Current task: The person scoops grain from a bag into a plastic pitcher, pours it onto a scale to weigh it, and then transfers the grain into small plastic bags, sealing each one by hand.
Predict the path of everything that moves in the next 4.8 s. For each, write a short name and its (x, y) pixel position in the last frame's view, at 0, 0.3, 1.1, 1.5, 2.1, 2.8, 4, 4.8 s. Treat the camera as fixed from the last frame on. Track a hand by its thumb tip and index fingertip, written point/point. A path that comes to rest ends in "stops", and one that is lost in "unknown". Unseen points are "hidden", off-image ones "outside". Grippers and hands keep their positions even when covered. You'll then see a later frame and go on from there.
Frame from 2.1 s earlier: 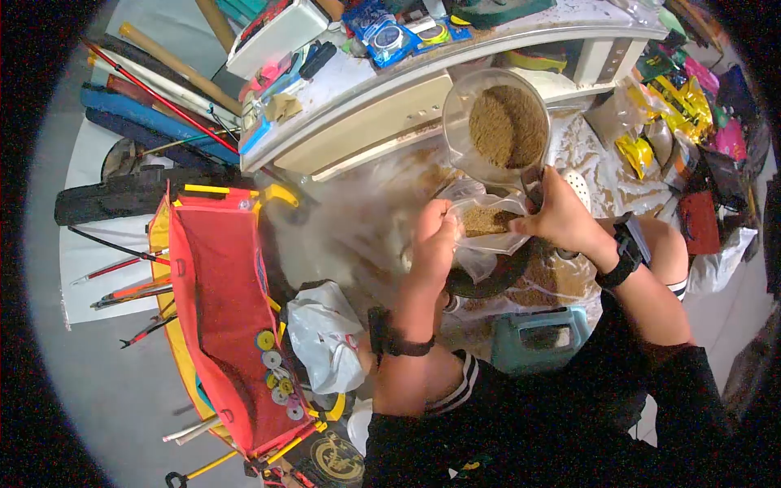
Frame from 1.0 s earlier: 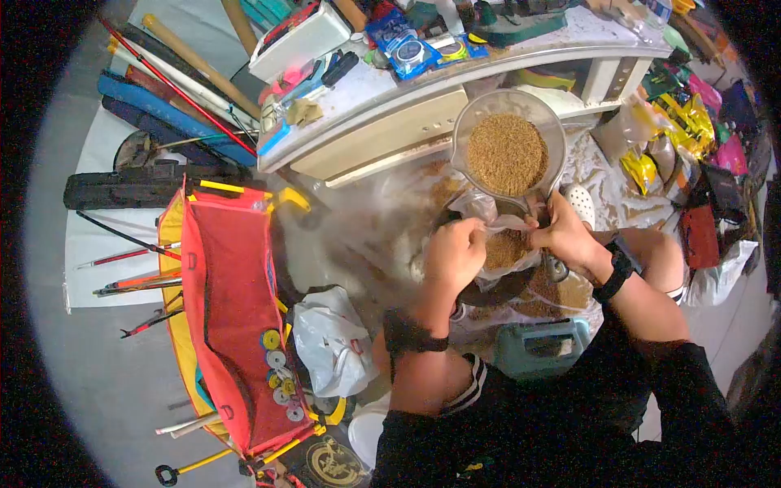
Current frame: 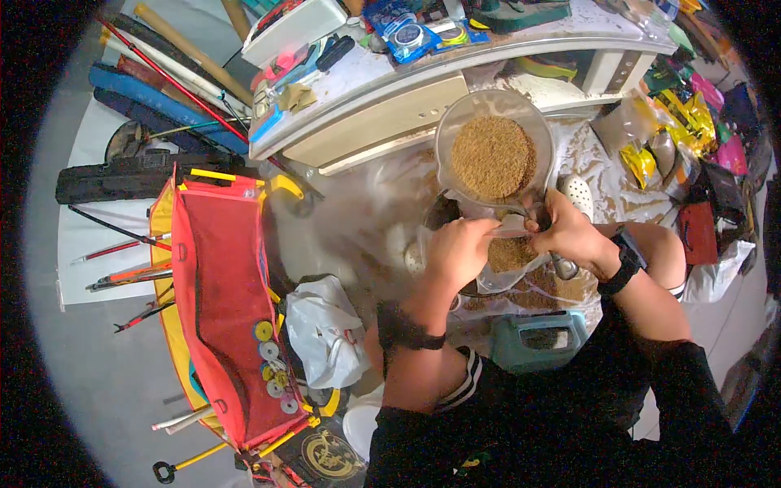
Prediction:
clear plastic pitcher of grain: (493, 149) (496, 149) (508, 134) (514, 125) (510, 155) (506, 165) (498, 174) (497, 175)
small plastic bag of grain: (509, 256) (508, 257) (491, 232) (489, 229) (479, 227) (487, 235) (484, 238) (482, 240)
left hand: (484, 233)/(491, 222) (487, 225)/(491, 220) (458, 210)/(462, 209) (456, 208)/(460, 206) (451, 203)/(450, 205) (459, 206)/(459, 206) (455, 208)/(457, 205) (454, 212)/(455, 212)
right hand: (532, 246)/(532, 216) (533, 244)/(526, 209) (531, 202)/(535, 200) (540, 192)/(542, 190) (561, 224)/(556, 203) (568, 230)/(563, 210) (570, 237)/(560, 216) (573, 238)/(561, 213)

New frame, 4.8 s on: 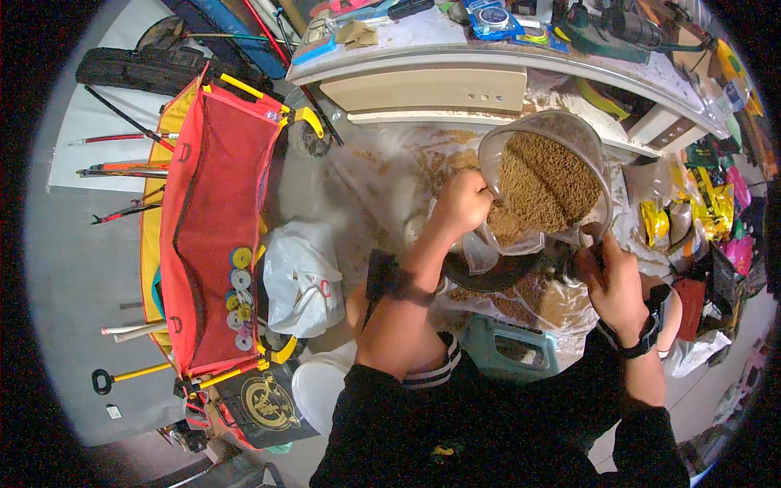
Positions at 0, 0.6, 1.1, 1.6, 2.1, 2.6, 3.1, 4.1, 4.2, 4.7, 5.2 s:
clear plastic pitcher of grain: (544, 174) (542, 175) (542, 175) (541, 174) (540, 175) (540, 176) (570, 157) (605, 141) (611, 138) (610, 140) (573, 141)
small plastic bag of grain: (505, 232) (505, 232) (506, 234) (506, 235) (506, 238) (507, 239) (510, 233) (525, 270) (526, 267) (543, 251) (535, 245)
left hand: (488, 195)/(488, 196) (487, 193)/(488, 194) (488, 195)/(489, 193) (490, 194)/(494, 192) (491, 191)/(496, 188) (486, 196)/(492, 191) (494, 199)/(495, 202) (525, 250)/(529, 244) (529, 242)/(531, 236) (541, 238)/(545, 227) (526, 269)/(530, 264)
right hand: (594, 261)/(592, 233) (590, 256)/(590, 233) (594, 259)/(591, 232) (587, 259)/(594, 243) (593, 259)/(589, 233) (586, 258)/(590, 238) (587, 246)/(588, 225) (611, 236)/(611, 218) (615, 234)/(616, 215) (612, 238)/(618, 213) (584, 233)/(584, 213)

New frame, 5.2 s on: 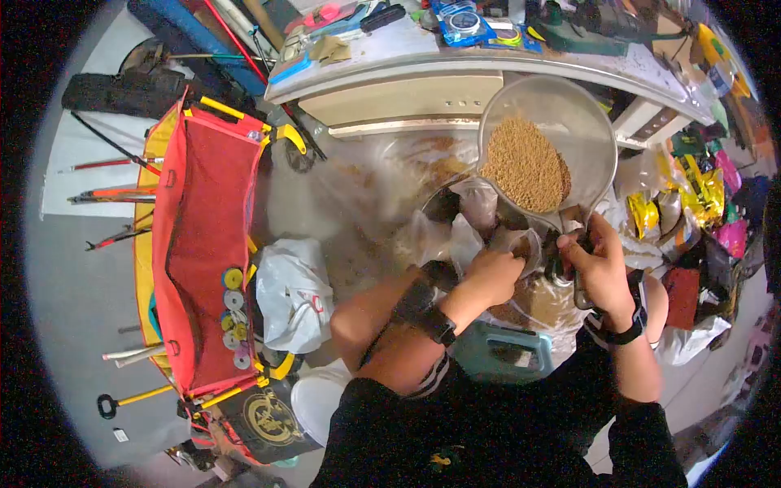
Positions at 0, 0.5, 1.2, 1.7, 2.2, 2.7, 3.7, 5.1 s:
clear plastic pitcher of grain: (547, 146) (526, 151) (526, 147) (511, 160) (513, 170) (508, 174) (510, 188) (524, 173)
small plastic bag of grain: (430, 237) (429, 237) (428, 237) (455, 236) (467, 228) (464, 237) (465, 233) (484, 231)
left hand: (510, 276)/(514, 270) (440, 242)/(441, 239) (421, 230)/(419, 250) (436, 238)/(434, 237) (443, 223)/(440, 226) (448, 219)/(447, 220) (445, 198)/(449, 202) (460, 203)/(458, 206)
right hand: (562, 240)/(562, 220) (543, 243)/(543, 219) (544, 239)/(546, 212) (539, 243)/(542, 226) (552, 243)/(554, 228) (554, 248)/(551, 231) (552, 265)/(561, 252) (566, 248)/(565, 224)

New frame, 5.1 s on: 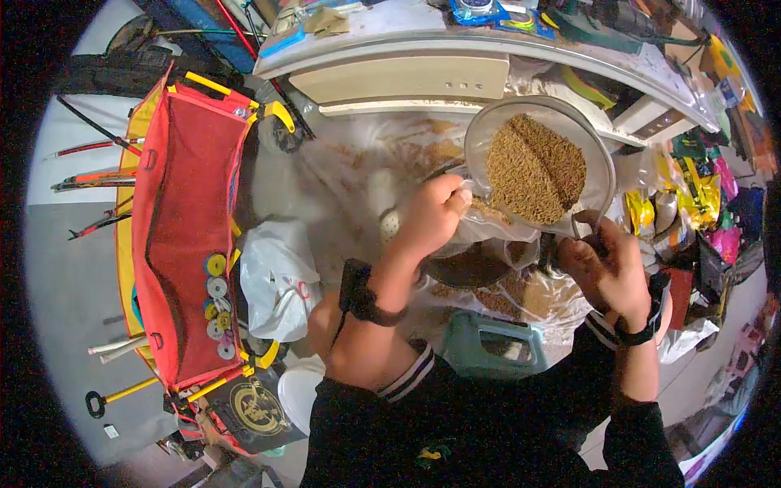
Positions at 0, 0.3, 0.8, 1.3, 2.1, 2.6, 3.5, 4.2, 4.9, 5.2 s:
clear plastic pitcher of grain: (539, 163) (539, 166) (536, 166) (532, 167) (532, 168) (530, 169) stops
right hand: (580, 247)/(579, 221) (583, 250)/(583, 222) (584, 247)/(586, 234) (582, 248)/(583, 232) (581, 252)/(583, 233) (580, 253)/(583, 232) (581, 255)/(585, 236) (580, 255)/(579, 225) stops

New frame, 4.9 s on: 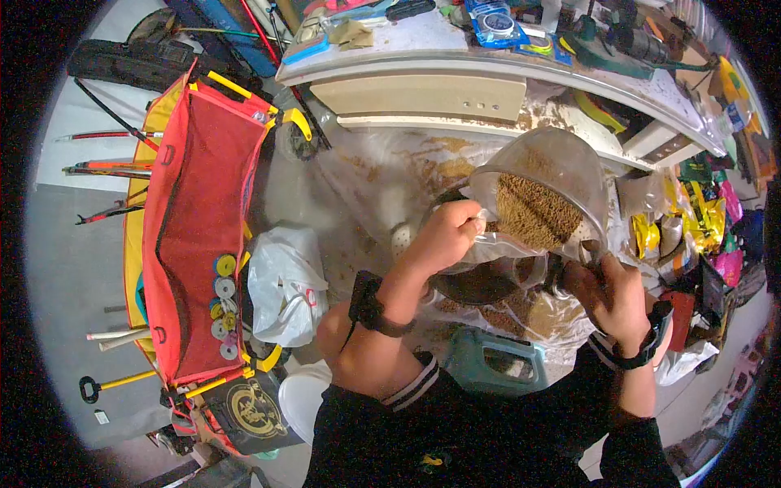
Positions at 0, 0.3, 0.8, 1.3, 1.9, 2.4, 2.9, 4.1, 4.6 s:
clear plastic pitcher of grain: (539, 194) (539, 194) (538, 194) (538, 193) (538, 194) (576, 171) (589, 162) (577, 160) (575, 160)
small plastic bag of grain: (499, 244) (499, 245) (501, 245) (500, 245) (500, 245) (505, 247) (510, 260) (474, 259) (485, 252)
left hand: (481, 221)/(483, 224) (480, 224)/(474, 226) (482, 221)/(481, 226) (480, 225)/(478, 224) (481, 226)/(476, 224) (477, 233)/(477, 233) (484, 249)/(482, 248) (462, 273)/(460, 273) (483, 269)/(480, 268)
right hand: (585, 277)/(588, 244) (585, 277)/(590, 246) (586, 276)/(590, 252) (586, 278)/(591, 249) (585, 278)/(588, 250) (590, 262)/(593, 239) (598, 256)/(603, 231) (588, 259)/(593, 231) (586, 259)/(593, 233)

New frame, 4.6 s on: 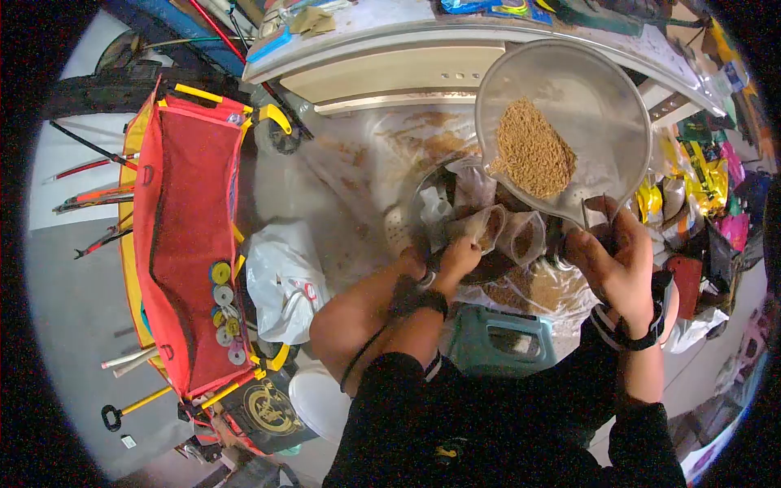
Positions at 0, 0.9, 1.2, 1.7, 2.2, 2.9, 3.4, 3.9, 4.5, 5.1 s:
clear plastic pitcher of grain: (563, 127) (590, 121) (597, 123) (602, 116) (592, 119) (596, 116) (607, 110) (597, 112) (582, 110) (568, 106)
small whitish plastic bag: (434, 210) (437, 207) (434, 202) (425, 209) (438, 224) (431, 216) (421, 200) stops
left hand: (478, 247)/(475, 246) (444, 220)/(449, 205) (437, 233)/(444, 214) (431, 228)/(428, 225) (430, 224)/(427, 220) (438, 222)/(437, 212) (555, 248)/(557, 242) (417, 397)/(386, 430) (477, 235)/(478, 232) (470, 213)/(476, 200)
right hand: (583, 238)/(589, 208) (600, 235)/(603, 206) (608, 236)/(614, 204) (612, 225)/(617, 195) (606, 239)/(612, 207) (607, 233)/(608, 205) (611, 223)/(613, 189) (601, 225)/(603, 197) (591, 219)/(593, 192) (580, 215)/(584, 189)

